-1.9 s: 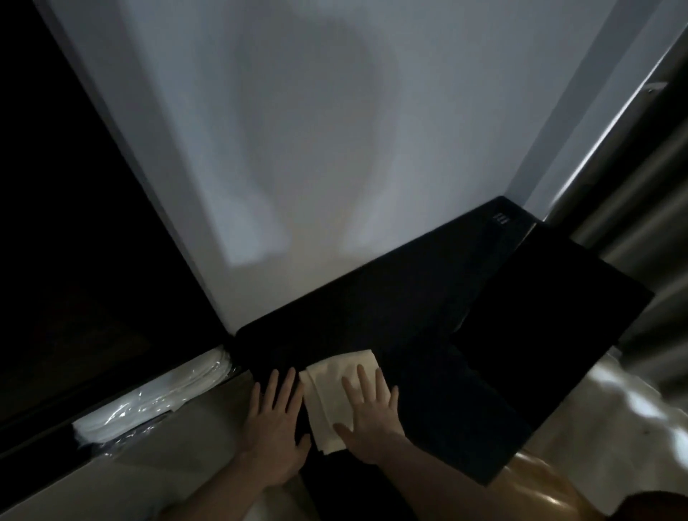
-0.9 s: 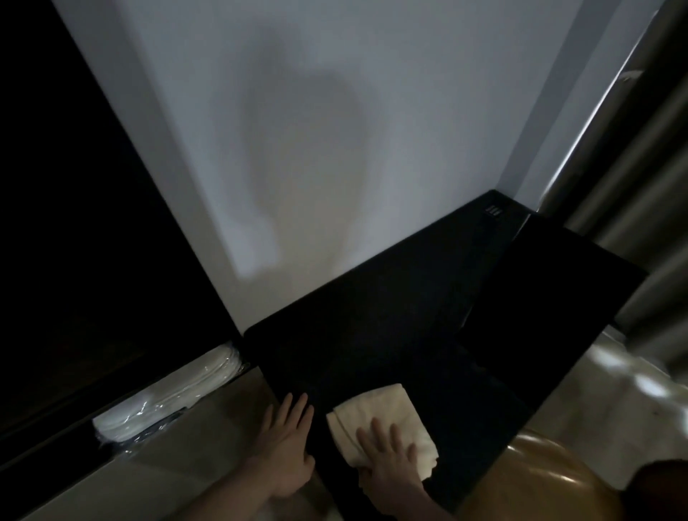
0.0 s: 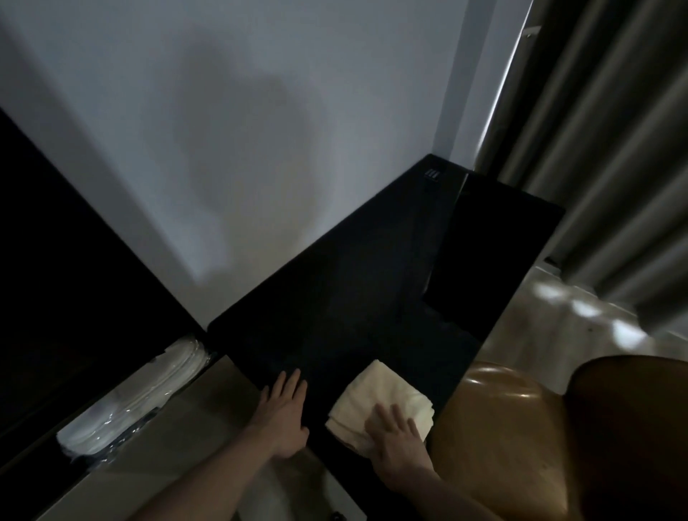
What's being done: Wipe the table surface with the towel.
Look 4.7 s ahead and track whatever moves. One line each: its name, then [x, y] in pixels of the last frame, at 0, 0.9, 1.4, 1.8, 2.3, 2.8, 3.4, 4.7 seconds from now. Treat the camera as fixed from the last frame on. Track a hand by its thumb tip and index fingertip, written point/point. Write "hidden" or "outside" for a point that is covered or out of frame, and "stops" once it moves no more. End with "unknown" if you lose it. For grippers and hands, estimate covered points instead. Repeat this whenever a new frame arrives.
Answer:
folded cream towel: [380, 411] [446, 339] [455, 330] [448, 352] [473, 316] [491, 287] [484, 293] [496, 276]
left hand: [306, 424]/[303, 376] [365, 343]/[359, 309] [364, 348]/[355, 313] [375, 367]/[365, 328] [405, 314]/[404, 284] [415, 324]/[410, 287] [409, 325]/[412, 288] [436, 271]/[431, 253]
right hand: [370, 445]/[365, 420] [411, 355]/[443, 330] [422, 344]/[449, 323] [416, 360]/[444, 345] [439, 313]/[473, 313] [460, 289]/[492, 283] [456, 300]/[485, 292] [472, 279]/[499, 275]

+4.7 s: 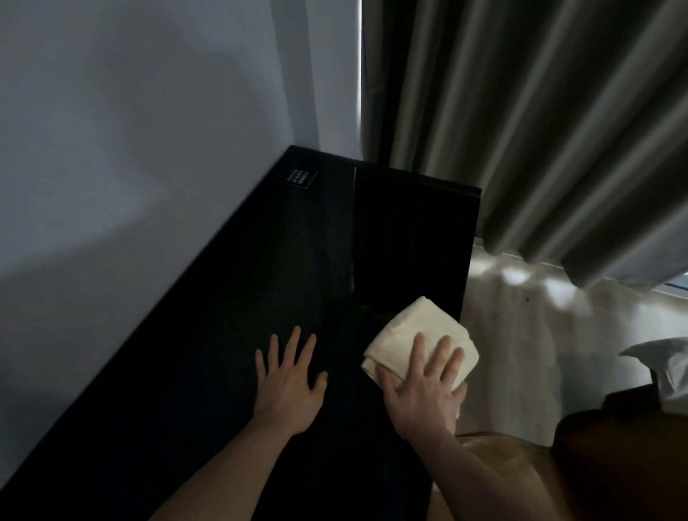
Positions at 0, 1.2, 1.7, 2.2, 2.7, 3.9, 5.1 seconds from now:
folded cream towel: [420, 350] [447, 237] [442, 254] [452, 207] [448, 236] [450, 211] [417, 258]
left hand: [324, 367]/[311, 330] [331, 335]/[318, 306] [331, 335]/[317, 306] [331, 334]/[319, 304] [331, 333]/[318, 302] [331, 333]/[318, 304] [329, 335]/[314, 307]
right hand: [384, 366]/[424, 338] [423, 247]/[450, 229] [417, 267]/[444, 247] [426, 216]/[452, 202] [422, 249]/[447, 234] [417, 221]/[442, 205] [380, 271]/[405, 246]

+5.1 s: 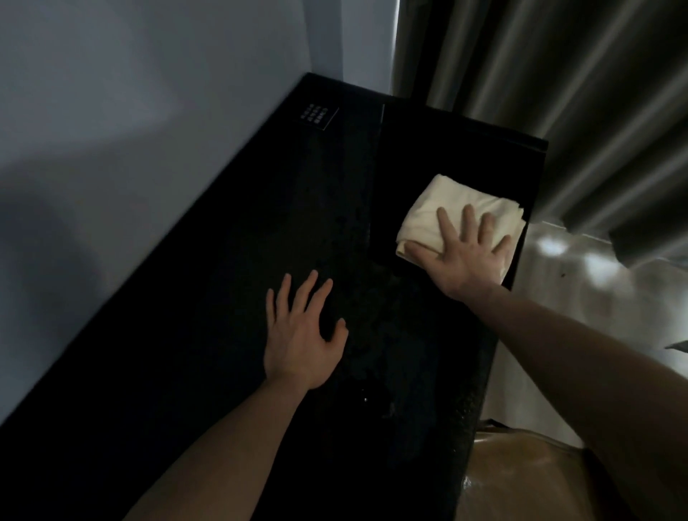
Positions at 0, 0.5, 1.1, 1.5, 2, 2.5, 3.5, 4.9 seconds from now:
folded cream towel: [460, 228] [417, 358] outside outside outside outside outside [346, 487]
left hand: [341, 318]/[326, 280] [294, 375]/[294, 330] outside outside outside outside outside [223, 492]/[207, 433]
right hand: [410, 242]/[444, 211] [368, 379]/[396, 331] outside outside/[262, 519] outside/[272, 518] outside outside [295, 495]/[339, 427]

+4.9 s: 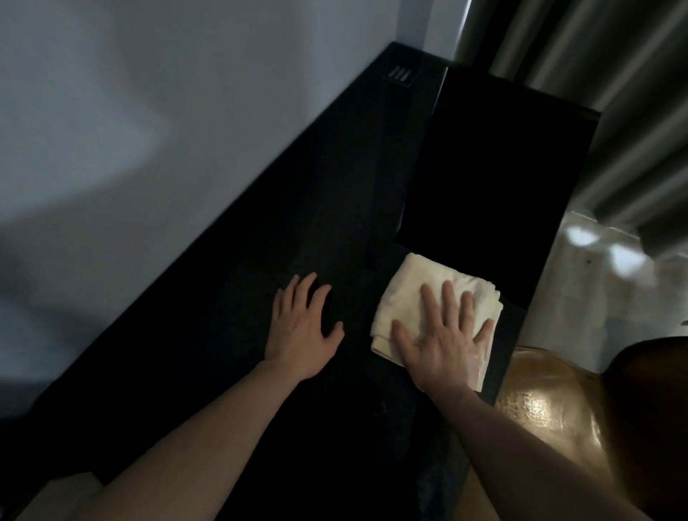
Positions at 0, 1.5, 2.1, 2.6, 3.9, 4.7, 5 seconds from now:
folded cream towel: [436, 320] [516, 148] [529, 119] [527, 159] [497, 176] [539, 149] [543, 129]
left hand: [341, 320]/[327, 283] [389, 198]/[380, 180] [388, 198]/[380, 181] [390, 196]/[382, 178] stops
right hand: [400, 320]/[430, 285] [489, 145]/[512, 130] [505, 119]/[524, 106] [500, 158]/[521, 141] [472, 182]/[485, 160] [509, 144]/[534, 134] [513, 124]/[537, 118]

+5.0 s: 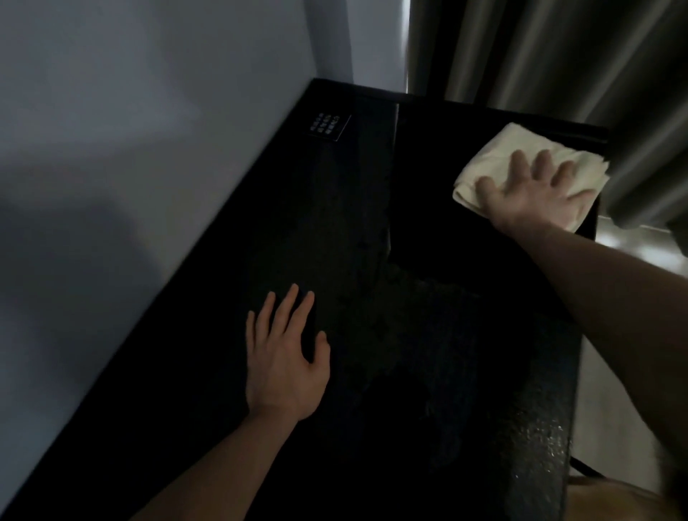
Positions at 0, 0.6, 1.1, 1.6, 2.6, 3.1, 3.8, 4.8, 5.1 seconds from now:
folded cream towel: [530, 178] [476, 282] outside outside outside outside [315, 362] [372, 303] [400, 222]
left hand: [320, 332]/[308, 291] [324, 336]/[307, 294] outside outside outside outside [373, 375]/[312, 311] [430, 326]/[381, 262] [451, 238]/[409, 189]
right hand: [484, 179]/[518, 159] [425, 300]/[452, 259] outside/[335, 485] outside outside outside/[456, 517] [471, 436]/[474, 384] [499, 304]/[505, 272] [497, 305]/[504, 271]

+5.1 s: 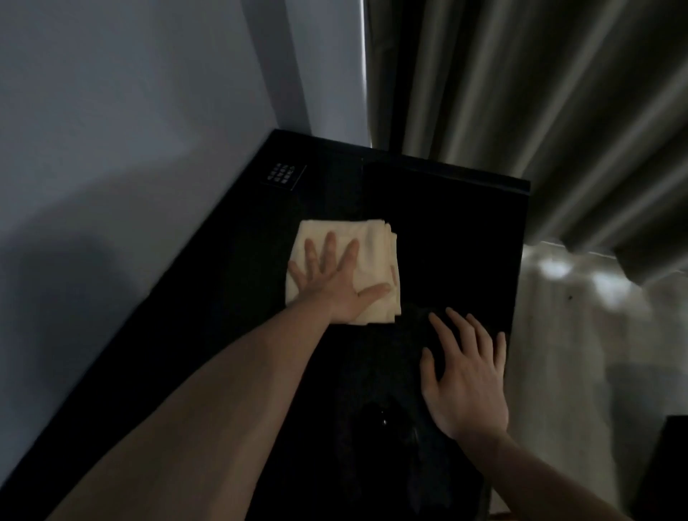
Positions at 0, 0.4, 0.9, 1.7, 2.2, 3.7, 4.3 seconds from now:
folded cream towel: [343, 271] [369, 207] [366, 210] [347, 182] [336, 205] outside outside
left hand: [388, 287]/[352, 239] [411, 219]/[379, 184] [405, 229]/[379, 192] [385, 192]/[355, 164] [373, 220]/[345, 185] outside outside
right hand: [427, 351]/[436, 318] [428, 350]/[434, 315] [427, 350]/[432, 316] [428, 348]/[434, 314] [427, 349]/[433, 312] outside outside

